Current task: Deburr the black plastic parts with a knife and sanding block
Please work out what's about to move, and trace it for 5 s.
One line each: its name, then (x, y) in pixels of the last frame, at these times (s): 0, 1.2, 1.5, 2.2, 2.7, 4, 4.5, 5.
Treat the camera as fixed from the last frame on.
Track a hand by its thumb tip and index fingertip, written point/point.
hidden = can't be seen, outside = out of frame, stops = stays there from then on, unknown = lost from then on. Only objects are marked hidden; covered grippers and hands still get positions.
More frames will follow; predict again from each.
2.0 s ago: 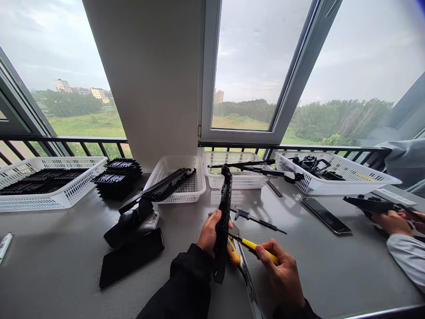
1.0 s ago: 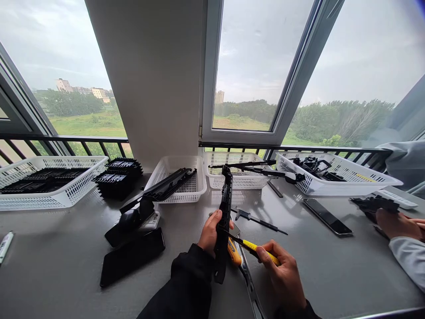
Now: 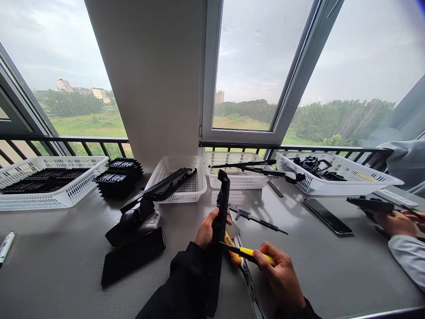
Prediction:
long black plastic part: (218, 237) (220, 240) (220, 240) (223, 242) (232, 242) (240, 242) stops
yellow and black utility knife: (250, 253) (253, 246) (253, 247) (257, 242) (257, 239) stops
left hand: (219, 205)/(229, 215) (224, 209)/(232, 219) (224, 208)/(232, 218) (227, 210)/(233, 220) (232, 214)/(234, 223) (235, 217)/(233, 219) stops
right hand: (253, 248)/(261, 265) (257, 244)/(262, 261) (257, 245)/(264, 264) (263, 241)/(268, 261) (263, 240)/(266, 258) (265, 239)/(269, 261) stops

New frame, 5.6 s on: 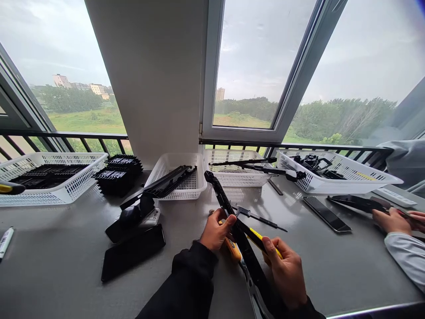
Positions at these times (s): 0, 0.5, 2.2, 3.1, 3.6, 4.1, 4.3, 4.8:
long black plastic part: (240, 239) (241, 237) (218, 238) (226, 237) (225, 238) (223, 239) (225, 240) (230, 240)
left hand: (237, 215)/(233, 218) (238, 215)/(233, 218) (227, 212)/(224, 218) (219, 205)/(222, 219) (222, 205)/(222, 220) (228, 211)/(230, 210) (230, 215)/(233, 215) (238, 221)/(241, 219)

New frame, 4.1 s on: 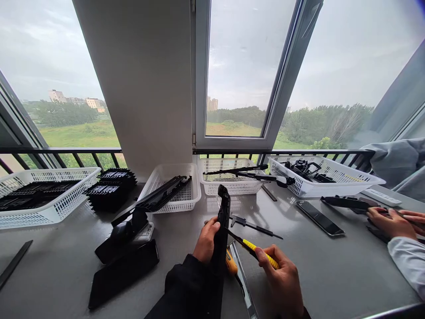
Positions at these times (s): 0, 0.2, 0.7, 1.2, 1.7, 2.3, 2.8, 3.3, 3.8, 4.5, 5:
long black plastic part: (218, 252) (221, 253) (226, 253) (226, 252) (225, 253) (221, 254) (223, 256) (223, 256) (223, 256) (237, 260) (236, 261)
yellow and black utility knife: (252, 247) (256, 245) (255, 243) (257, 243) (257, 243) (253, 245) (257, 243) (259, 241) (255, 245) stops
left hand: (222, 222)/(225, 220) (225, 226)/(228, 226) (233, 231)/(236, 229) (232, 232)/(237, 230) (231, 231)/(234, 230) (224, 222)/(226, 232) (226, 223)/(224, 233) (228, 229)/(227, 236) (225, 226)/(225, 233) (233, 233)/(233, 234) (229, 227)/(230, 232)
right hand: (256, 248)/(262, 265) (260, 245)/(264, 261) (261, 244)/(265, 262) (262, 245)/(265, 260) (262, 246)/(264, 260) (258, 246)/(264, 264) (261, 244)/(265, 261) (263, 243)/(264, 252) (260, 246)/(265, 263) stops

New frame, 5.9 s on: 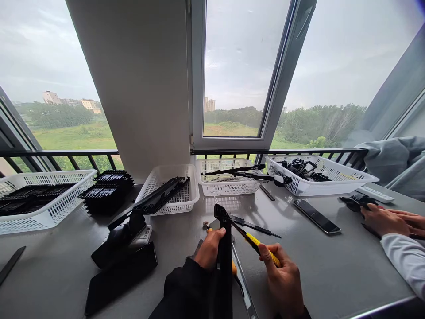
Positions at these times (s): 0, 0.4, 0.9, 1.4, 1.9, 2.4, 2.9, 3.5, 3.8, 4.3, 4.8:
long black plastic part: (225, 262) (224, 262) (223, 262) (206, 246) (203, 239) (205, 237) (206, 233) (206, 235) (206, 237) (207, 236) (209, 234)
yellow and black utility knife: (254, 242) (258, 243) (253, 244) (228, 229) (227, 227) (231, 223) stops
left hand: (227, 224)/(225, 242) (227, 225)/(224, 242) (225, 224)/(225, 241) (209, 219)/(213, 228) (200, 226)/(206, 226) (201, 230)/(208, 229) (207, 226)/(214, 230) (205, 227)/(214, 229) (203, 230)/(211, 230) (204, 228)/(212, 230) (209, 228)/(215, 233)
right hand: (260, 246)/(262, 259) (261, 245)/(264, 259) (257, 246)/(260, 260) (230, 222)/(228, 239) (216, 224)/(233, 233) (220, 219)/(237, 232) (218, 225)/(232, 237) (221, 221)/(236, 232) stops

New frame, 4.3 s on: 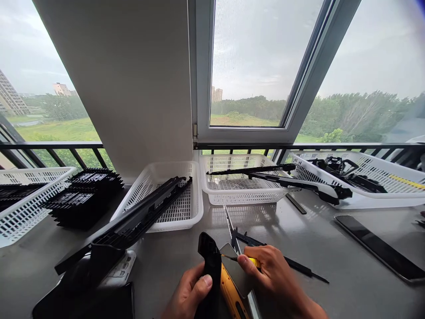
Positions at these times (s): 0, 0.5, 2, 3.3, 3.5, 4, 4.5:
long black plastic part: (213, 282) (217, 282) (222, 285) (219, 284) (219, 285) (216, 285) (215, 282)
left hand: (209, 273)/(220, 264) (217, 276)/(225, 271) (224, 282)/(238, 287) (220, 276)/(229, 273) (220, 275)/(231, 275) (213, 271)/(222, 268) (213, 266)/(227, 267)

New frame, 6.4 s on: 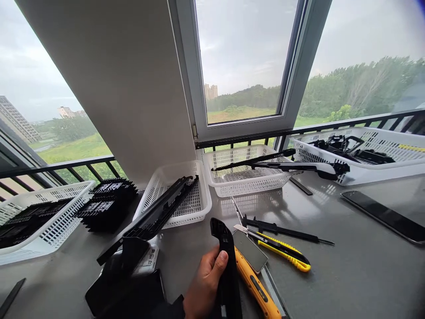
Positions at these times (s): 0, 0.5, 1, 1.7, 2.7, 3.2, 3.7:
left hand: (226, 247)/(236, 249) (227, 249)/(237, 251) (225, 247)/(233, 244) (223, 255)/(223, 242) (227, 255)/(229, 242) (229, 255)/(231, 243) (230, 254)/(234, 247)

